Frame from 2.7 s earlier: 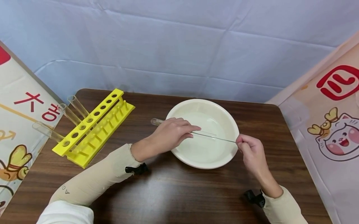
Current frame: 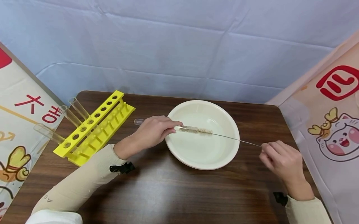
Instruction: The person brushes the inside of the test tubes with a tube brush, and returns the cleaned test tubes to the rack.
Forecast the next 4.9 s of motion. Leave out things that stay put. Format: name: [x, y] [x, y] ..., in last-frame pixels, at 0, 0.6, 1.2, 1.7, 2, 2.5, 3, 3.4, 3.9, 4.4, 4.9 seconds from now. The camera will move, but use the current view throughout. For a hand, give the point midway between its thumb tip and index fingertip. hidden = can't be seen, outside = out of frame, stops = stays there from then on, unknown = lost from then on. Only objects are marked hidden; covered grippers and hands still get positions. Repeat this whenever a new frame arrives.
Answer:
clear glass test tube: [165, 126] [162, 124] [162, 124] [157, 123] [157, 122] [158, 122] [159, 124] [165, 124] [171, 125] [178, 127] [180, 127]
wire-handled tube brush: [223, 136] [223, 137] [228, 142] [223, 135] [225, 134] [226, 136] [225, 136] [219, 136] [203, 132] [195, 130] [190, 130]
left hand: [183, 128] [180, 126] [180, 127] [174, 124] [175, 123] [176, 124] [178, 126] [184, 127] [191, 129] [196, 131] [197, 132]
right hand: [270, 147] [268, 152] [277, 159] [272, 148] [271, 144] [275, 146] [272, 148] [264, 149] [249, 147] [237, 145] [233, 142]

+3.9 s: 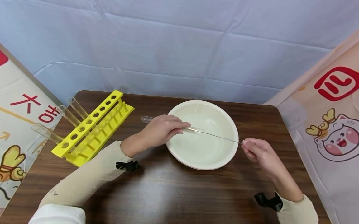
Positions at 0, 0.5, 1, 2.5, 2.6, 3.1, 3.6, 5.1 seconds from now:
clear glass test tube: [172, 125] [178, 127] [180, 127] [174, 125] [173, 125] [169, 123] [167, 123] [164, 124]
wire-handled tube brush: [204, 133] [195, 130] [191, 130] [204, 134] [205, 134] [213, 134] [220, 135] [226, 142]
left hand: [191, 129] [196, 131] [198, 132] [191, 129] [191, 129] [189, 127] [185, 126] [181, 127]
right hand: [249, 148] [238, 145] [233, 142] [248, 149] [250, 149] [259, 150] [265, 150] [276, 159]

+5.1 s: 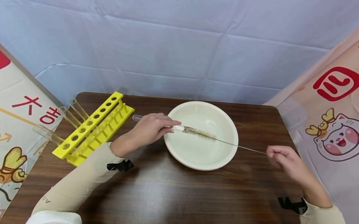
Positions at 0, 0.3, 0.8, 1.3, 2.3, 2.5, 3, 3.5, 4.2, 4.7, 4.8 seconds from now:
clear glass test tube: [164, 124] [164, 124] [163, 124] [161, 124] [166, 126] [167, 126] [169, 126] [175, 129] [179, 131] stops
wire-handled tube brush: [226, 142] [226, 143] [226, 142] [227, 138] [224, 137] [221, 135] [210, 134] [195, 134] [188, 133] [190, 132] [191, 133]
left hand: [181, 128] [181, 128] [180, 128] [179, 126] [183, 129] [185, 129] [187, 130] [192, 134] [196, 135] stops
right hand: [276, 159] [278, 159] [277, 158] [270, 151] [273, 147] [266, 147] [253, 148] [236, 146] [226, 146] [233, 147] [234, 147]

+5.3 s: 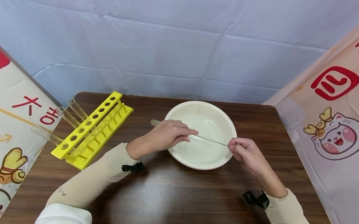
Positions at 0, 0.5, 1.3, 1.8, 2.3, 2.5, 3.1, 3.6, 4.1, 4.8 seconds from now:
clear glass test tube: [182, 133] [179, 131] [169, 128] [164, 127] [161, 127] [160, 127] [159, 127] [155, 125] [155, 120] [142, 109]
wire-handled tube brush: [192, 134] [195, 136] [211, 141] [221, 143] [222, 145] [224, 146] [227, 147] [236, 145] [234, 147] [224, 148]
left hand: [198, 137] [194, 135] [187, 133] [180, 131] [177, 132] [176, 132] [176, 131] [172, 128] [171, 121] [155, 108]
right hand: [235, 149] [236, 151] [254, 156] [263, 157] [267, 161] [269, 162] [273, 164] [281, 162] [273, 162] [259, 165]

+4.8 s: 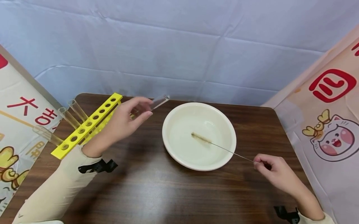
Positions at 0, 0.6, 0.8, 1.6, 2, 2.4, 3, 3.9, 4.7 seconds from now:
clear glass test tube: [143, 110] [103, 101] [82, 99] [37, 103] [36, 110] [44, 115] [51, 123] [59, 129] [60, 130]
left hand: [156, 109] [111, 95] [89, 91] [36, 93] [37, 101] [45, 107] [53, 115] [60, 123] [55, 123]

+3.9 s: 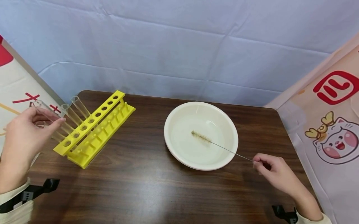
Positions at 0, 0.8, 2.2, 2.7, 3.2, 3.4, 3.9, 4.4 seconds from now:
clear glass test tube: [63, 126] [64, 127] [69, 130] stops
left hand: [64, 120] [59, 120] [59, 125] [62, 126] [66, 119] [68, 114] [75, 116] [78, 120]

